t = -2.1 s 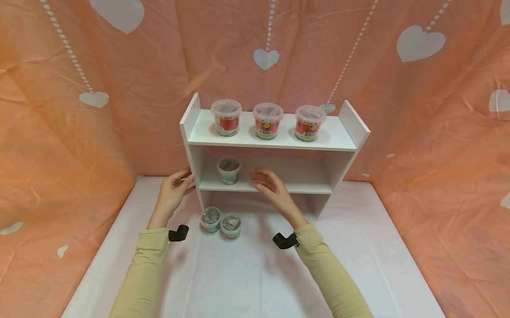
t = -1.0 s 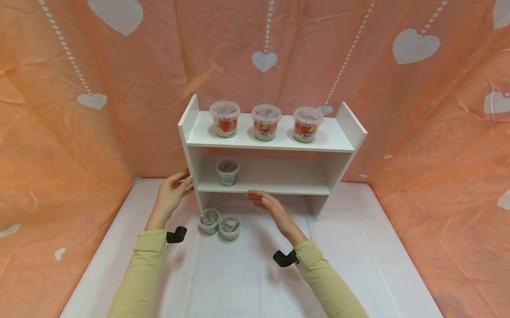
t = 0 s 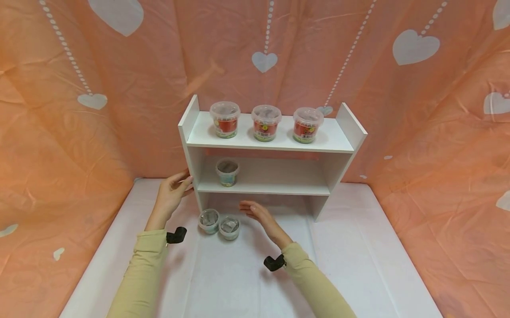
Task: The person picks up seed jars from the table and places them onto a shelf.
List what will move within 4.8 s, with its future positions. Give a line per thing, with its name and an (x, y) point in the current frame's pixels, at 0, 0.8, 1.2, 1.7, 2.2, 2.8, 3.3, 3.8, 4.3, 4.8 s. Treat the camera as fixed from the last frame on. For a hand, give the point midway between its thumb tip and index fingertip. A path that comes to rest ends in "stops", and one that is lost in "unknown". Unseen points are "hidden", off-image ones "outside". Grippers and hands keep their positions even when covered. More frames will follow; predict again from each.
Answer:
small clear seed jar with light blue label: (229, 228) (229, 228) (229, 228) (229, 228) (230, 227) (231, 227) (237, 227) (250, 227) (261, 228) (269, 229)
right hand: (243, 205) (239, 212) (236, 214) (230, 225) (228, 227) (228, 226) (233, 226) (248, 224) (258, 226) (266, 226)

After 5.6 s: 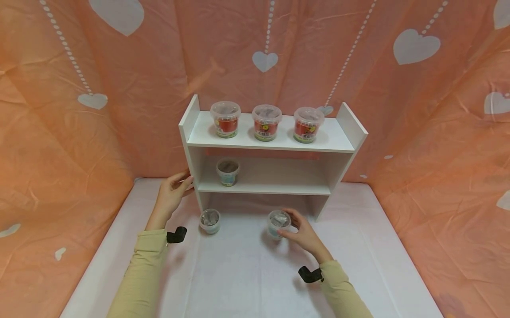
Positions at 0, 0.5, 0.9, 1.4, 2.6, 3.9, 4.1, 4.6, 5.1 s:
small clear seed jar with light blue label: (278, 224) (282, 219) (280, 214) (278, 208) (271, 186) (263, 177) (262, 175) stops
right hand: (276, 222) (279, 216) (278, 210) (276, 204) (268, 182) (261, 173) (261, 171) stops

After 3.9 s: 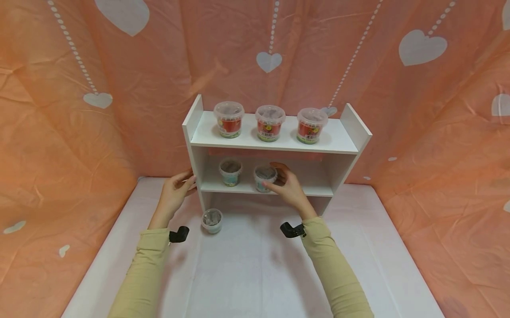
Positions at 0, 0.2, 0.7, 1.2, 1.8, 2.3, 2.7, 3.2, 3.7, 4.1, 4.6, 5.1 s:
right hand: (264, 173) (264, 171) (264, 169) (266, 169) (272, 176) (275, 184) (272, 192) (260, 201) (244, 209) (238, 214) (233, 219) (228, 222)

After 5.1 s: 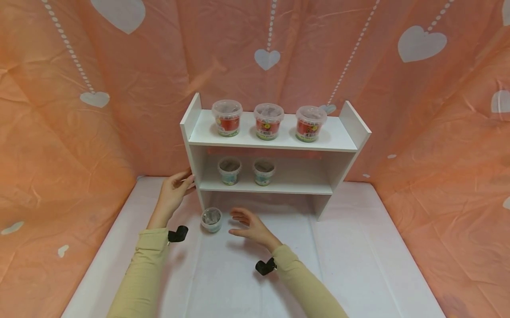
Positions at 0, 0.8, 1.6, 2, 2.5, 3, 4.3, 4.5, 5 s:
small clear seed jar with light blue label: (211, 219) (211, 219) (211, 219) (212, 218) (212, 219) (214, 220) (253, 220) (258, 219) (271, 222)
right hand: (227, 221) (224, 219) (215, 219) (213, 220) (211, 219) (212, 220) (250, 219) (257, 219) (269, 222)

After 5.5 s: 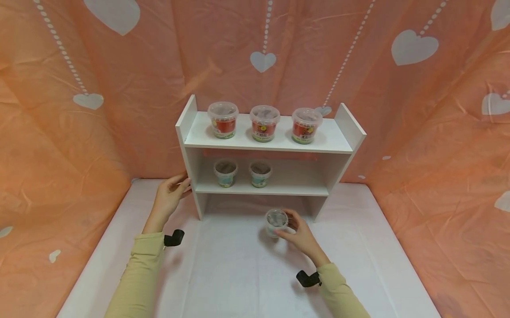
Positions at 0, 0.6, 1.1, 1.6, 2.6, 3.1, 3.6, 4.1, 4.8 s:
small clear seed jar with light blue label: (277, 223) (287, 219) (291, 210) (294, 200) (296, 183) (297, 181) (296, 179) stops
right hand: (275, 223) (287, 219) (290, 209) (294, 199) (297, 180) (297, 177) (297, 176) stops

